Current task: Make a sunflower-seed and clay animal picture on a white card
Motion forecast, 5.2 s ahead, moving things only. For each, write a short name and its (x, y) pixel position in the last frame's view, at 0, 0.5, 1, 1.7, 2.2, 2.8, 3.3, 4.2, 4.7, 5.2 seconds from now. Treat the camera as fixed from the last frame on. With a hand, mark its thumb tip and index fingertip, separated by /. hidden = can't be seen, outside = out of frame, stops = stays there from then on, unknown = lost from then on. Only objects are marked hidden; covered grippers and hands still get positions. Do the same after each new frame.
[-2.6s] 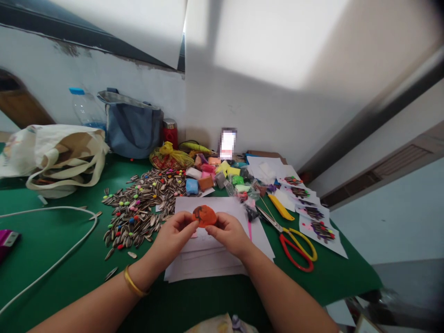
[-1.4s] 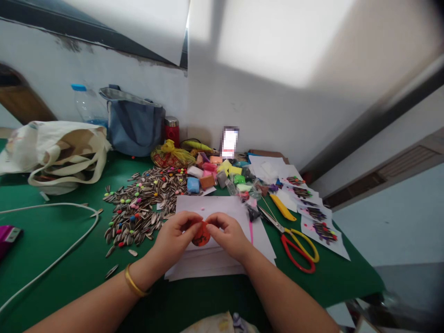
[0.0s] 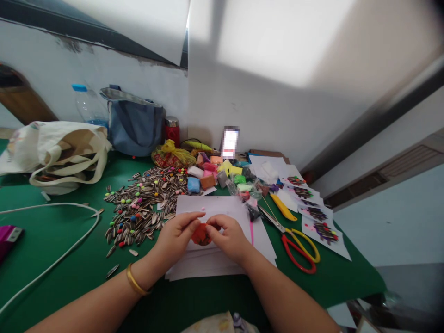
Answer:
flat orange clay piece: (201, 235) (202, 234) (202, 233) (204, 230) (205, 226) (206, 234) stops
left hand: (199, 222)/(206, 218) (202, 223)/(206, 223) (205, 224)/(204, 229) (204, 222)/(202, 226) (202, 221)/(202, 218) (207, 228)/(204, 224) (201, 227)/(207, 220) (201, 225)/(205, 221) (204, 224)/(203, 224) (204, 224)/(203, 228)

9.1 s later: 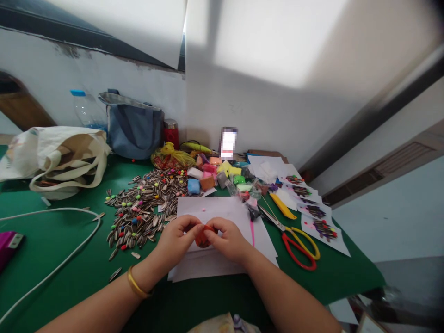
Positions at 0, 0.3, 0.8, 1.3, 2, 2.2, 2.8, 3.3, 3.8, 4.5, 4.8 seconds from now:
flat orange clay piece: (204, 236) (206, 227) (205, 229) (205, 231) (207, 228) (207, 228) (209, 225) (206, 226) (200, 223) (200, 224) (203, 225)
red and yellow scissors: (290, 235) (290, 235) (290, 235) (290, 235) (290, 235) (290, 235) (290, 235) (290, 235) (290, 235) (291, 237) (287, 250)
left hand: (204, 226)/(204, 231) (208, 229)/(204, 225) (209, 230)/(206, 226) (207, 226)/(203, 229) (203, 221)/(201, 225) (202, 220)/(202, 224) (205, 224)/(204, 225) (208, 228)/(204, 226) (202, 220)/(199, 223) (206, 223)/(204, 221) (207, 224)/(206, 224)
right hand: (205, 232)/(203, 237) (208, 226)/(207, 230) (209, 227)/(208, 232) (207, 231)/(208, 235) (208, 231)/(209, 232) (207, 232)/(209, 235) (208, 225)/(208, 229) (209, 225)/(206, 229) (215, 226)/(210, 217) (306, 252)/(297, 228) (284, 259)/(278, 236)

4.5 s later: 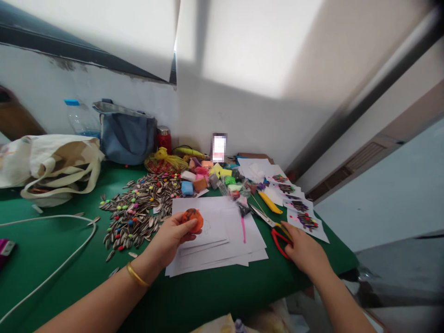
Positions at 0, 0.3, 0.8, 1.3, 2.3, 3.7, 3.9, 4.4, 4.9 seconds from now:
flat orange clay piece: (194, 221) (197, 223) (199, 227) (200, 229) (200, 229) (188, 217) (187, 216) (193, 217) (197, 224)
red and yellow scissors: (278, 230) (273, 240) (233, 255) (234, 255) (234, 254) (279, 231) stops
thin orange clay strip: hidden hidden hidden hidden hidden (208, 231) (207, 230) (215, 203) (217, 206)
left hand: (199, 219)/(198, 219) (200, 221)/(200, 221) (202, 225)/(202, 225) (204, 227)/(203, 226) (204, 226)/(204, 227) (194, 216)/(190, 212) (193, 214)/(189, 211) (197, 218)/(191, 208) (198, 221)/(195, 213)
right hand: (292, 243)/(283, 222) (271, 249)/(266, 229) (228, 282)/(226, 237) (228, 278)/(226, 240) (226, 274)/(227, 252) (212, 232)/(210, 228) (211, 229)/(211, 229) (216, 205)/(212, 203) (205, 224)/(202, 219)

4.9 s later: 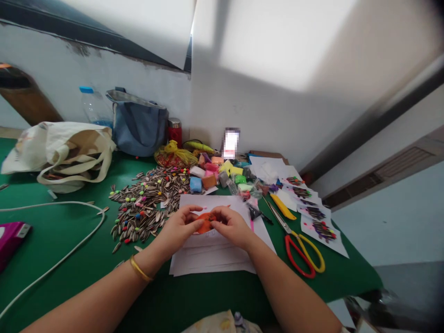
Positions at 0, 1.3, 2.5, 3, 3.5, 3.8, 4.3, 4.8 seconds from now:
left hand: (206, 220)/(203, 210) (205, 223)/(203, 210) (203, 218)/(202, 214) (202, 219)/(205, 214) (203, 221)/(206, 217) (204, 220)/(206, 219) stops
right hand: (212, 223)/(209, 217) (212, 226)/(212, 219) (208, 225)/(210, 222) (207, 227)/(210, 224) (206, 230)/(209, 226) (207, 231)/(208, 226) (209, 231)/(207, 228) (211, 223)/(212, 221)

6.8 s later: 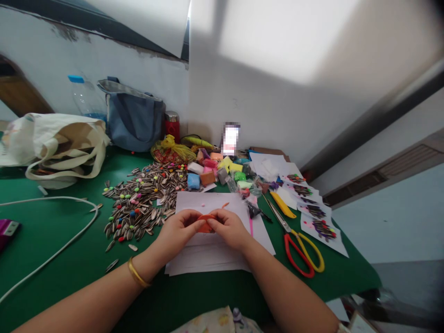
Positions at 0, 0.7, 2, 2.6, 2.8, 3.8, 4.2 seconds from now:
left hand: (205, 221)/(205, 220) (203, 218)/(203, 224) (195, 239)/(201, 219) (194, 240)/(205, 229) (195, 241)/(209, 231) (195, 241)/(214, 229) (197, 240)/(213, 229)
right hand: (208, 221)/(207, 222) (207, 223)/(205, 225) (212, 220)/(208, 218) (211, 220)/(208, 218) (211, 220)/(207, 218) (219, 213)/(216, 209) (214, 227)/(211, 211)

